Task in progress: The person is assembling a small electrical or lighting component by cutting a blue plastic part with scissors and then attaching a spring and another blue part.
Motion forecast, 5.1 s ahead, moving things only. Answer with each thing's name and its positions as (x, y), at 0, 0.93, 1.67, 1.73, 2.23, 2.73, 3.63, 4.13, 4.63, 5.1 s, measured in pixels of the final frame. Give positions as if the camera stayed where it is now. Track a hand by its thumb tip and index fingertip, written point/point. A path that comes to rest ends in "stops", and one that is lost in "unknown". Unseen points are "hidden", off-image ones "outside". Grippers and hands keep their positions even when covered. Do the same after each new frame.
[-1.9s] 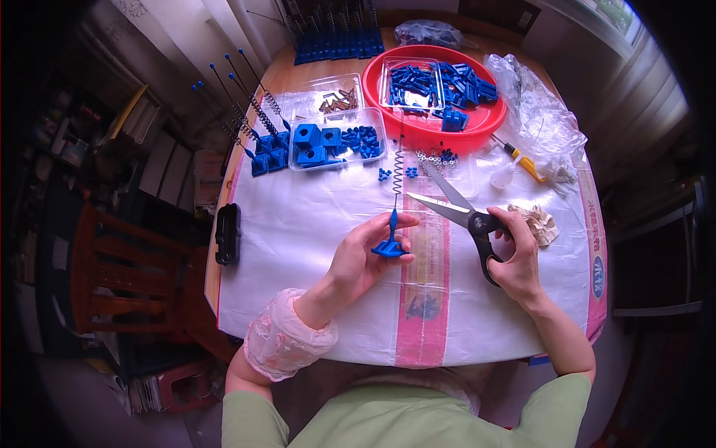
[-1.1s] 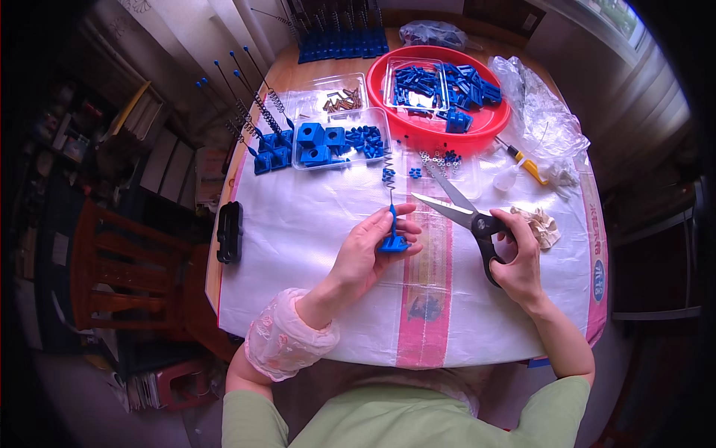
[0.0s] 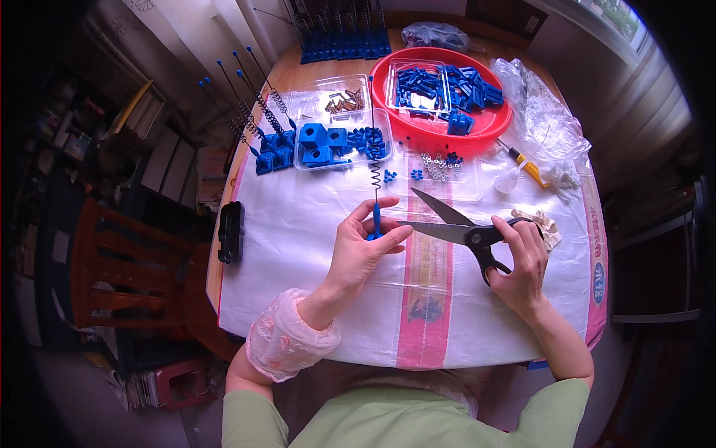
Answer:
black-handled scissors: (474, 236) (489, 235) (491, 232) (495, 226) (490, 225) (488, 225) (484, 229) (481, 230) stops
blue plastic base with spring rod: (377, 211) (376, 210) (375, 207) (380, 208) (389, 209) (389, 213) (387, 208) (384, 210) (389, 211) (396, 209)
left hand: (407, 228)/(396, 202) (403, 221)/(395, 202) (397, 219)/(395, 200) (399, 221)/(398, 200) (390, 211)/(407, 212) (385, 214)/(397, 201) (379, 207)/(392, 209) (391, 219)/(391, 216) (393, 212)/(396, 217) (390, 213)/(407, 214)
right hand: (498, 256)/(498, 217) (514, 245)/(513, 215) (518, 246)/(517, 212) (518, 246)/(520, 209) (513, 252)/(512, 211) (513, 253)/(512, 212) (499, 259)/(503, 217) (495, 259)/(499, 218) stops

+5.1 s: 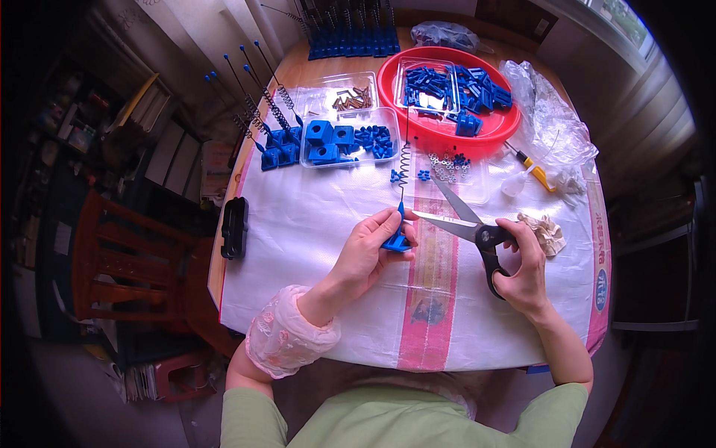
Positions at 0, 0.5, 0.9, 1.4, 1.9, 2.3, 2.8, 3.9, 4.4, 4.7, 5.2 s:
left hand: (396, 213)/(413, 215) (393, 210)/(412, 216) (393, 212)/(417, 221) (399, 214)/(416, 216) (393, 210)/(405, 216) (392, 212)/(410, 206) (386, 208)/(396, 221) (407, 224)/(414, 209) (411, 226)/(421, 211) (411, 226)/(419, 211) (412, 227)/(421, 216)

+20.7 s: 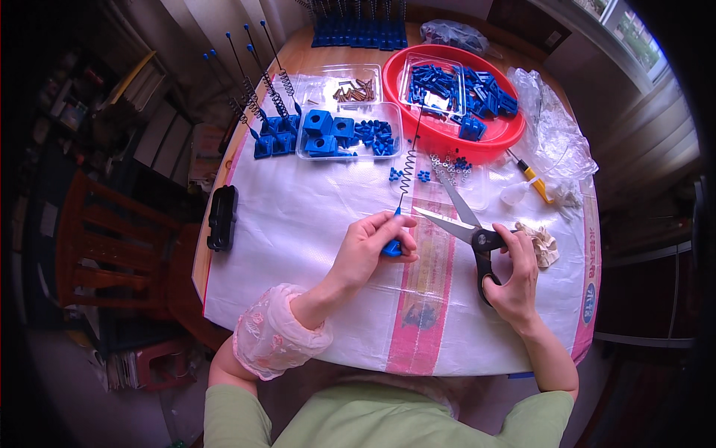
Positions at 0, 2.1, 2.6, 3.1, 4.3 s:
left hand: (397, 216)/(412, 224) (407, 228)/(419, 222) stops

